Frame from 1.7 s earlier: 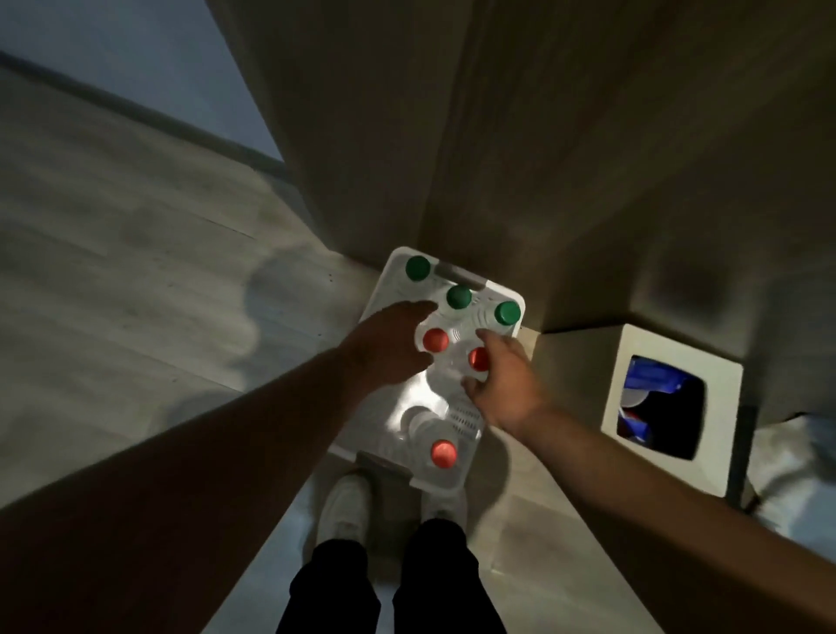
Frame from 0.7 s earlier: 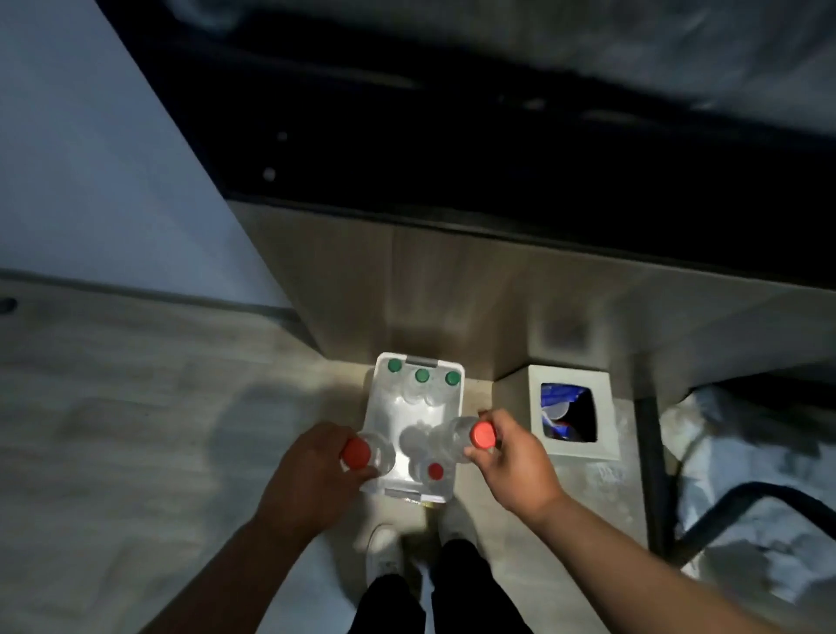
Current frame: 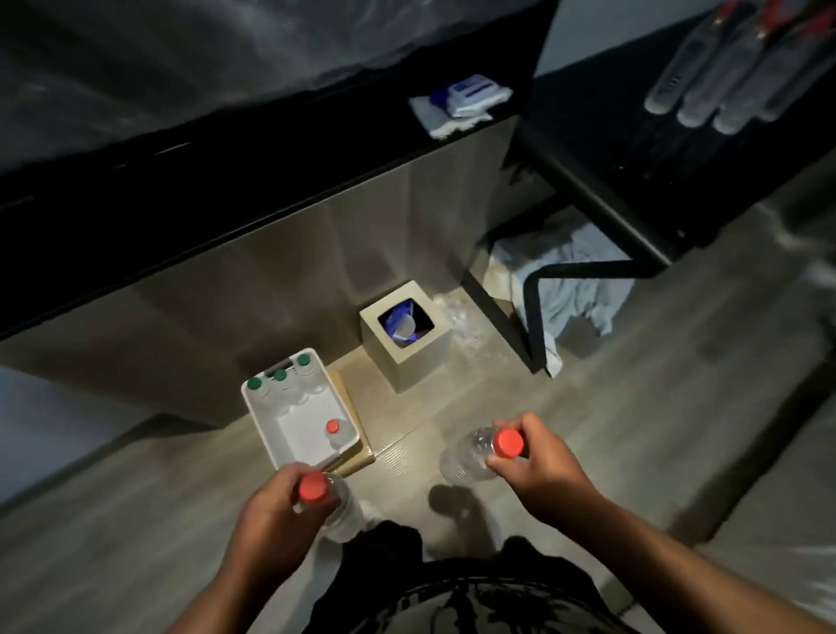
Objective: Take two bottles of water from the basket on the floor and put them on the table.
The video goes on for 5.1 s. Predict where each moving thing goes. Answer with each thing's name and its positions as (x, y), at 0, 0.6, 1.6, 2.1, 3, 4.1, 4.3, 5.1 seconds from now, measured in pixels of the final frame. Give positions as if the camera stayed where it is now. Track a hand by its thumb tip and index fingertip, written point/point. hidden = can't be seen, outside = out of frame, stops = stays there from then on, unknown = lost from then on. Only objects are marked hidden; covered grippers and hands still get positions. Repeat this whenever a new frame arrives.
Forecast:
red-capped water bottle: (332, 506) (654, 514) outside outside (782, 73) (764, 88) (764, 88) hidden
red-capped water bottle: (475, 455) (814, 574) outside outside outside outside outside hidden
left hand: (336, 504)/(331, 489) (653, 502)/(653, 493) outside outside (801, 55)/(801, 42) outside outside outside
right hand: (484, 457)/(495, 436) (815, 576)/outside outside outside outside outside outside outside

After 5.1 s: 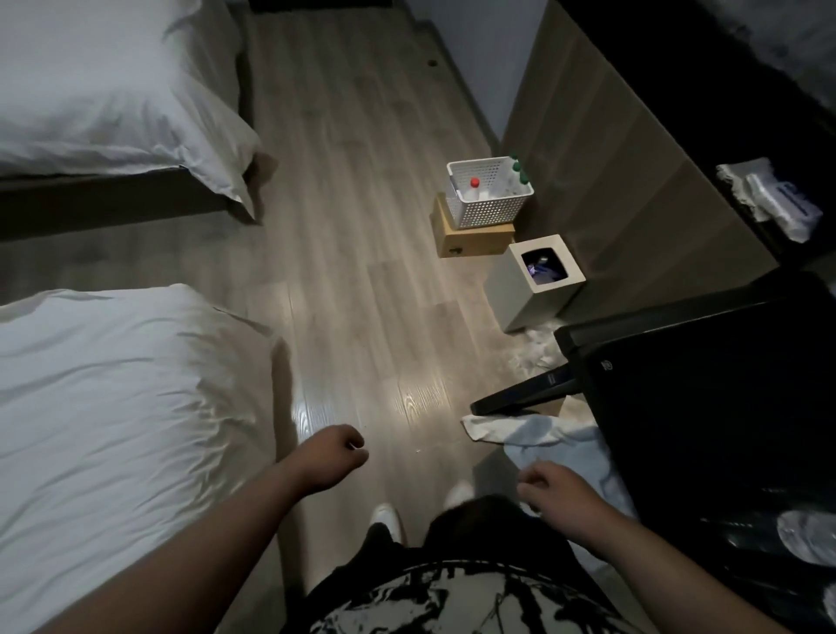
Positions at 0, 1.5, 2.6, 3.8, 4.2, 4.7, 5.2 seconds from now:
red-capped water bottle: (473, 193) (473, 193) (473, 193) (477, 124) (473, 52) (463, 68) (447, 139)
green-capped water bottle: (519, 187) (519, 187) (519, 187) (512, 135) (505, 87) (455, 144) (384, 199)
left hand: (365, 452)/(361, 444) (365, 137)/(362, 132) (451, 89)/(446, 99) (481, 112)/(478, 114) (472, 40)/(474, 36) (462, 61)/(463, 50) (449, 125)/(455, 117)
right hand: (518, 490)/(515, 490) (466, 133)/(465, 130) (505, 116)/(505, 104) (513, 130)/(520, 128) (509, 77)/(515, 79) (456, 132)/(454, 131) (387, 182)/(382, 188)

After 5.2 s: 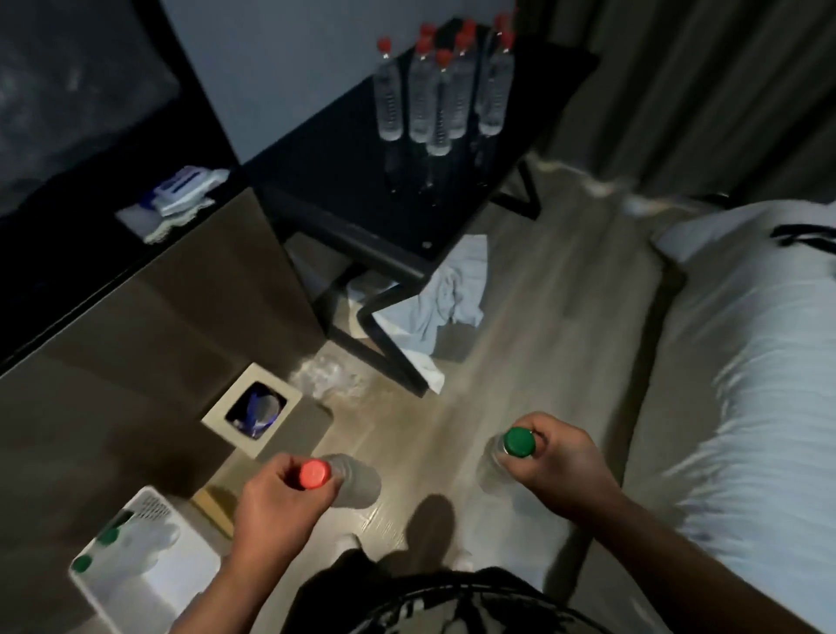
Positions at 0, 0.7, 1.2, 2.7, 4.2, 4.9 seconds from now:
red-capped water bottle: (342, 480) (474, 293) (518, 206) (447, 146) (439, 157) (439, 157)
green-capped water bottle: (507, 454) (594, 262) (637, 177) (492, 58) (525, 68) hidden
left hand: (339, 478)/(323, 478) (494, 262)/(484, 258) (538, 173)/(534, 158) (474, 116)/(452, 80) (687, 224)/(673, 244) (729, 345)/(711, 369)
right hand: (500, 455)/(516, 449) (590, 273)/(606, 268) (628, 189)/(639, 187) (489, 96)/(478, 66) (597, 160)/(588, 171) (601, 276)/(590, 288)

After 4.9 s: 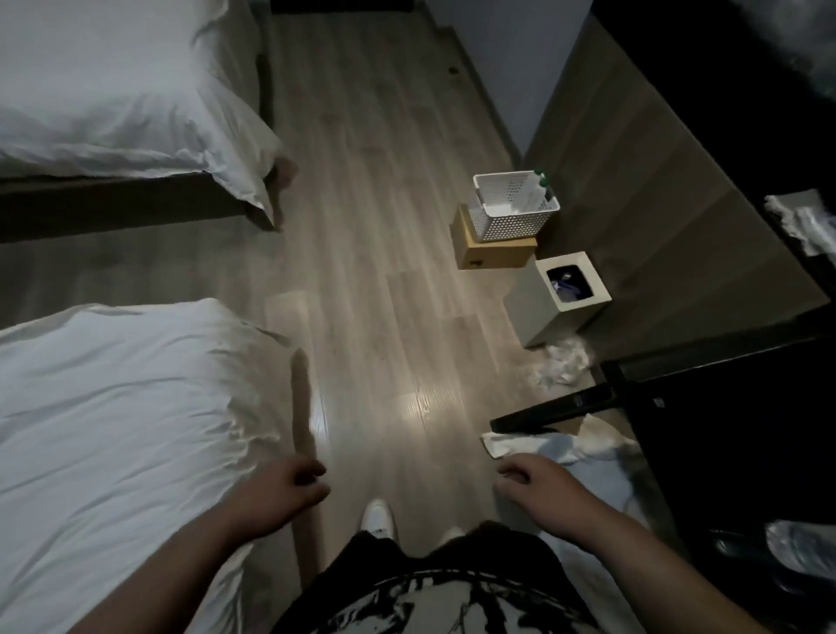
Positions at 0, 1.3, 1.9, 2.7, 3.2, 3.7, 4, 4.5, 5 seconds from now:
green-capped water bottle: (532, 184) (532, 184) (532, 184) (532, 184) (529, 178) (539, 83) (549, 39) (549, 60) (511, 137)
green-capped water bottle: (536, 193) (536, 193) (536, 193) (536, 193) (537, 185) (550, 109) (560, 79) (537, 108) (466, 178)
left hand: (330, 488)/(325, 478) (373, 159)/(368, 165) (444, 102)/(444, 108) (531, 150)/(533, 151) (535, 171)/(537, 170) (550, 66)/(557, 70) (558, 18)/(567, 21) (554, 51)/(570, 35) (527, 121)/(536, 116)
right hand: (498, 484)/(492, 471) (491, 175)/(493, 174) (540, 149)/(540, 143) (540, 169)/(548, 165) (537, 180)/(543, 178) (550, 104)/(564, 98) (560, 69)/(575, 67) (541, 95)/(560, 95) (471, 167)/(484, 160)

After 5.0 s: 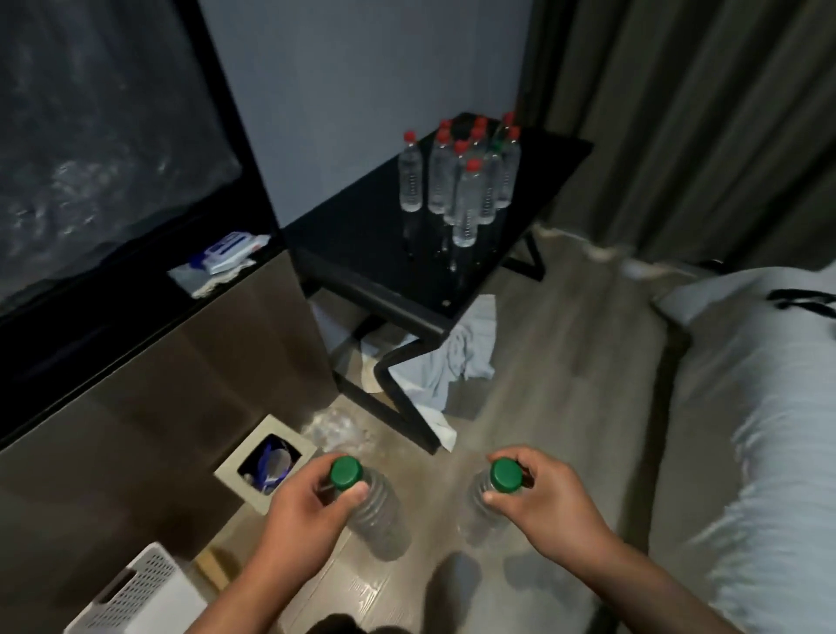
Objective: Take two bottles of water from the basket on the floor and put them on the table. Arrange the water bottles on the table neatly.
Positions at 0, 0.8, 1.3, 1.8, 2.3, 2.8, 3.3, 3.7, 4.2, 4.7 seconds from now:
green-capped water bottle: (371, 510) (515, 313) (545, 260) (574, 203) (574, 156) (545, 134) (538, 135) stops
green-capped water bottle: (487, 503) (596, 334) (615, 271) (631, 208) (635, 167) (575, 136) (543, 124) (536, 128) stops
left hand: (363, 489)/(367, 472) (529, 304)/(528, 298) (548, 254)/(562, 230) (574, 192)/(578, 177) (577, 150)/(579, 136) (554, 123)/(551, 122) (547, 127)/(534, 114) (540, 136)/(528, 115) (551, 113)/(532, 98) (537, 84)/(524, 88)
right hand: (483, 501)/(487, 476) (602, 329)/(603, 306) (617, 262)/(618, 247) (632, 207)/(634, 189) (633, 165)/(630, 149) (572, 134)/(567, 118) (545, 124)/(538, 111) (538, 132)/(527, 119) (533, 103)/(517, 101) (508, 93)/(495, 90)

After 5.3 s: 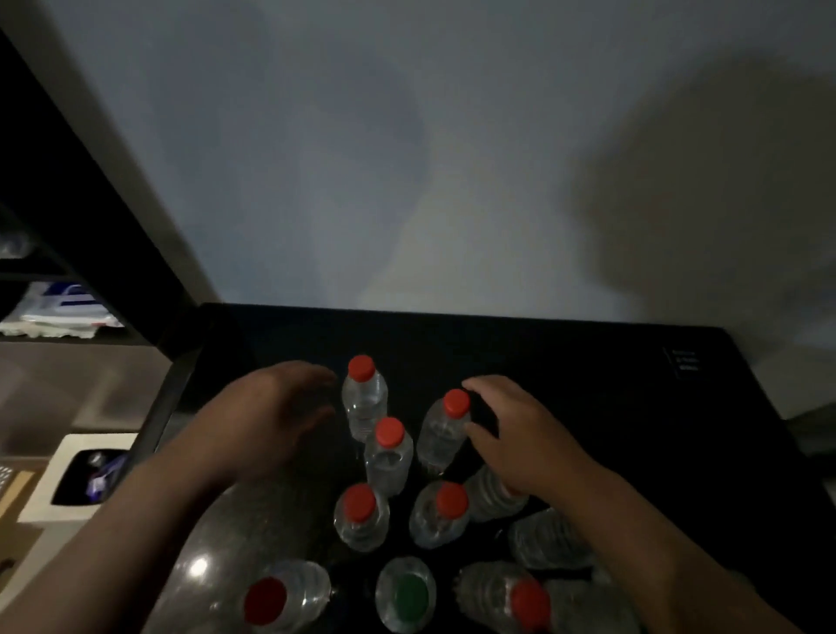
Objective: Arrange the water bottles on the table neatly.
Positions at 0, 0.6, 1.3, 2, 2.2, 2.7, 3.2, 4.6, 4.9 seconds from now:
red-capped water bottle: (364, 401) (370, 384) (391, 281) (385, 285) stops
red-capped water bottle: (443, 434) (443, 403) (436, 284) (421, 285) stops
red-capped water bottle: (388, 459) (388, 459) hidden hidden hidden hidden (391, 458) (359, 346) (353, 305)
red-capped water bottle: (494, 494) (494, 494) hidden hidden hidden hidden (495, 490) (474, 359) (465, 308)
left hand: (329, 415)/(341, 376) (382, 371)/(383, 345) (403, 264)/(394, 249) (398, 301)/(395, 293) (397, 303)/(394, 297) (378, 309)/(376, 315) (395, 458)/(400, 425) (367, 322)/(362, 309) (360, 281)/(355, 272)
right hand: (463, 422)/(459, 378) (444, 386)/(449, 371) (438, 272)/(441, 264) (411, 305)/(416, 277) (409, 307)/(414, 278) (419, 327)/(420, 330) (481, 459)/(481, 432) (483, 336)/(492, 328) (467, 290)/(476, 281)

